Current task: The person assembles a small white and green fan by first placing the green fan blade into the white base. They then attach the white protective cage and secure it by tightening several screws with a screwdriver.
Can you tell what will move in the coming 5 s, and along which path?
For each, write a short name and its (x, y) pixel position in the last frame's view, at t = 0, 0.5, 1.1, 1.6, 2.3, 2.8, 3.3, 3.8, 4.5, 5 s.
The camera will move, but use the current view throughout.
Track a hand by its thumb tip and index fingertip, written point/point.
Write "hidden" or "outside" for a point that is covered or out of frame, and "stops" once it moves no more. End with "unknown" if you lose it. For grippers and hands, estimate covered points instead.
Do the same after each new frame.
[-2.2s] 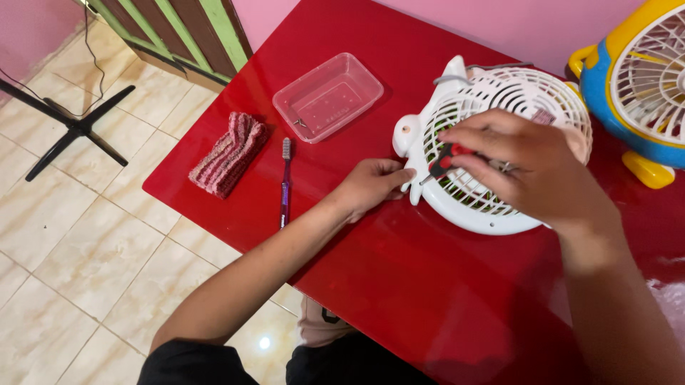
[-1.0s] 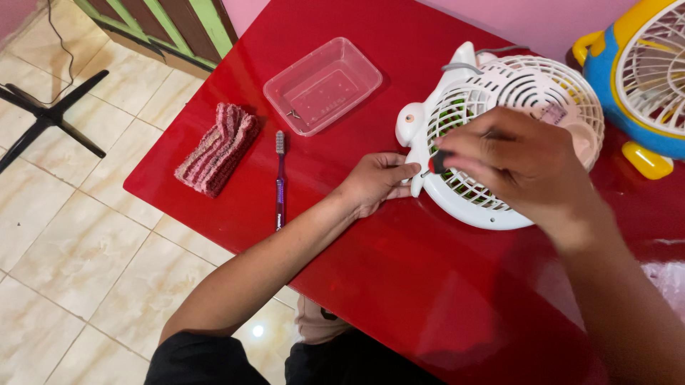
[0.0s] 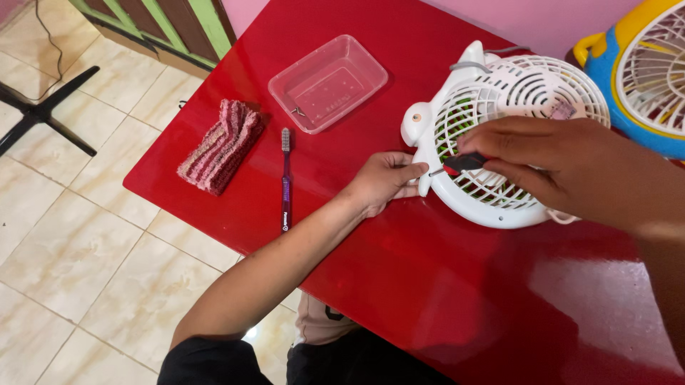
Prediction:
right hand: (491, 173)/(464, 147) (465, 159)/(464, 178) (454, 167)/(435, 152) (447, 177)/(442, 131) (454, 173)/(460, 152) (464, 183)/(487, 162) (446, 178)/(464, 157) (456, 184)/(445, 159) (445, 176)/(448, 144) (453, 186)/(457, 152)

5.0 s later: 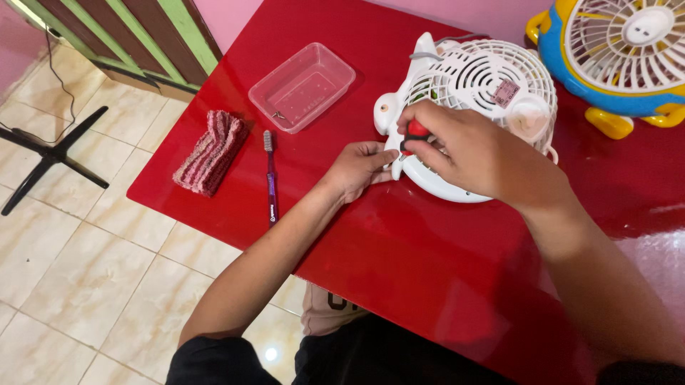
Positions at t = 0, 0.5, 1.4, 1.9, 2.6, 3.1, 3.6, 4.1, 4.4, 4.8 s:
small white fan with green blade: (471, 118) (469, 118) (465, 116) (467, 116) (465, 115) (456, 114) (452, 108) (452, 108) (452, 108) (466, 92)
red and black screwdriver: (413, 137) (414, 127) (497, 105) (502, 98) (510, 100) (457, 111) (387, 123) (391, 119) (427, 129) (502, 97)
left hand: (395, 149)/(401, 154) (396, 150)/(401, 154) (398, 169)/(408, 168) (402, 176)/(409, 147) (425, 190)/(434, 178) (427, 216)/(432, 199) (274, 105)/(273, 109) (285, 114)/(285, 117) (314, 126)/(321, 121) (386, 156)/(394, 148)
right hand: (409, 153)/(407, 122) (397, 136)/(431, 122) (524, 72)/(522, 77) (539, 63)/(529, 77) (544, 57)/(537, 77) (480, 82)/(479, 83) (391, 126)/(402, 100) (389, 125)/(403, 99) (433, 127)/(446, 102) (519, 93)/(528, 74)

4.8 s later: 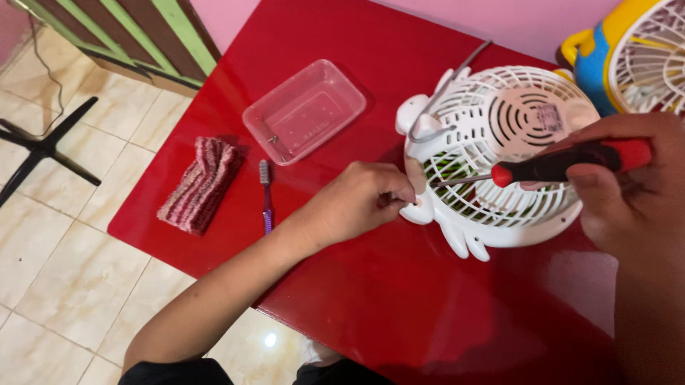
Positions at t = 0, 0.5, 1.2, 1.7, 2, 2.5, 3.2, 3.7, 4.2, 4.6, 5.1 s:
small white fan with green blade: (501, 157) (509, 159) (502, 157) (494, 160) (491, 163) (501, 165) (507, 172) (503, 170) (500, 170) (494, 169) (498, 173)
red and black screwdriver: (546, 168) (573, 173) (476, 194) (435, 189) (435, 187) (438, 182) (435, 203) (440, 202) (443, 224) (437, 198) (444, 217)
left hand: (398, 207)/(408, 200) (416, 205)/(430, 197) (398, 212)/(413, 195) (414, 215)/(421, 185) (429, 214)/(433, 189) (433, 207)/(436, 170) (440, 224)/(443, 191) (432, 225)/(446, 196) (437, 234)/(445, 217) (439, 216)/(438, 174) (432, 230)/(447, 204)
right hand: (571, 172)/(580, 140) (597, 174)/(608, 141) (473, 211)/(494, 174) (410, 208)/(410, 156) (432, 210)/(419, 164) (422, 206)/(418, 160) (414, 222)/(409, 180) (438, 222)/(440, 190) (455, 251)/(428, 214) (437, 221)/(452, 184) (451, 240)/(439, 208)

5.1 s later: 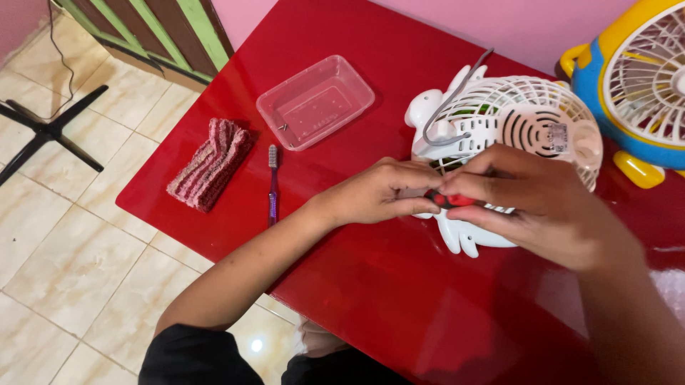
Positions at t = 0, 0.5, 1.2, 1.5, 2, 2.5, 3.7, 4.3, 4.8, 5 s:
small white fan with green blade: (503, 159) (511, 165) (511, 167) (511, 166) (508, 170) (505, 166) (505, 165) (511, 159) (506, 140) (504, 139)
red and black screwdriver: (451, 199) (449, 189) (451, 187) (456, 186) (447, 198) (446, 189) (555, 172) (600, 183) (612, 157) (610, 188)
left hand: (436, 216)/(452, 191) (444, 207)/(444, 179) (440, 201)/(449, 171) (440, 205)/(462, 178) (433, 211)/(449, 189) (431, 215)/(445, 198) (438, 231)/(431, 215) (421, 174)/(432, 128) (436, 203)/(429, 152) (437, 212)/(433, 159)
right hand: (455, 222)/(447, 190) (441, 216)/(450, 171) (447, 210)/(442, 166) (453, 204)/(449, 170) (453, 218)/(436, 185) (446, 220)/(428, 172) (598, 151)/(603, 134) (654, 156)/(647, 138) (676, 103)/(653, 95) (674, 155)/(637, 134)

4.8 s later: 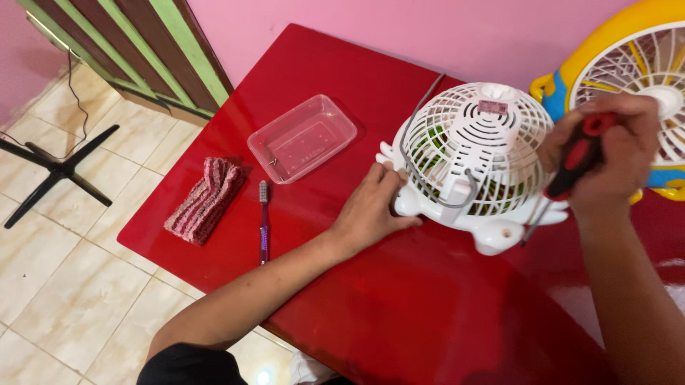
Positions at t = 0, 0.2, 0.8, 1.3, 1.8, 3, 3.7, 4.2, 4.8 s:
red and black screwdriver: (567, 174) (561, 203) (364, 170) (377, 161) (420, 175) (458, 168) (422, 167) (404, 165) (405, 159)
left hand: (417, 225)/(406, 177) (418, 233)/(410, 183) (273, 147)/(276, 148) (274, 156)/(275, 153) (337, 173)/(345, 166) (392, 200)/(402, 190) (392, 204)/(404, 187) (387, 187)/(406, 170) (407, 184)/(413, 136)
right hand: (613, 124)/(593, 118) (608, 171)/(578, 154) (371, 170)/(376, 135) (388, 161)/(392, 130) (443, 163)/(451, 140) (475, 165)/(492, 136) (422, 172)/(428, 136) (404, 171)/(393, 132) (416, 171)/(395, 131)

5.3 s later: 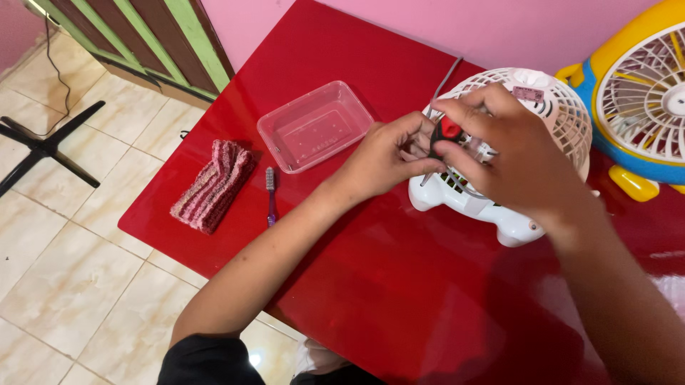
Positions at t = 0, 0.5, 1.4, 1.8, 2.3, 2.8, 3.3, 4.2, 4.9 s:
left hand: (443, 166)/(439, 142) (440, 180)/(446, 147) (446, 172)/(438, 146) (431, 172)/(446, 152) (440, 162)/(441, 138) (434, 176)/(439, 151) (437, 174)/(446, 146) (435, 213)/(429, 167) (436, 214)/(427, 170)
right hand: (446, 155)/(438, 110) (429, 152)/(436, 117) (431, 140)/(448, 108) (448, 150)/(429, 121) (433, 140)/(439, 100) (431, 151)/(425, 125) (444, 148)/(427, 122) (446, 154)/(431, 121) (432, 157)/(426, 118)

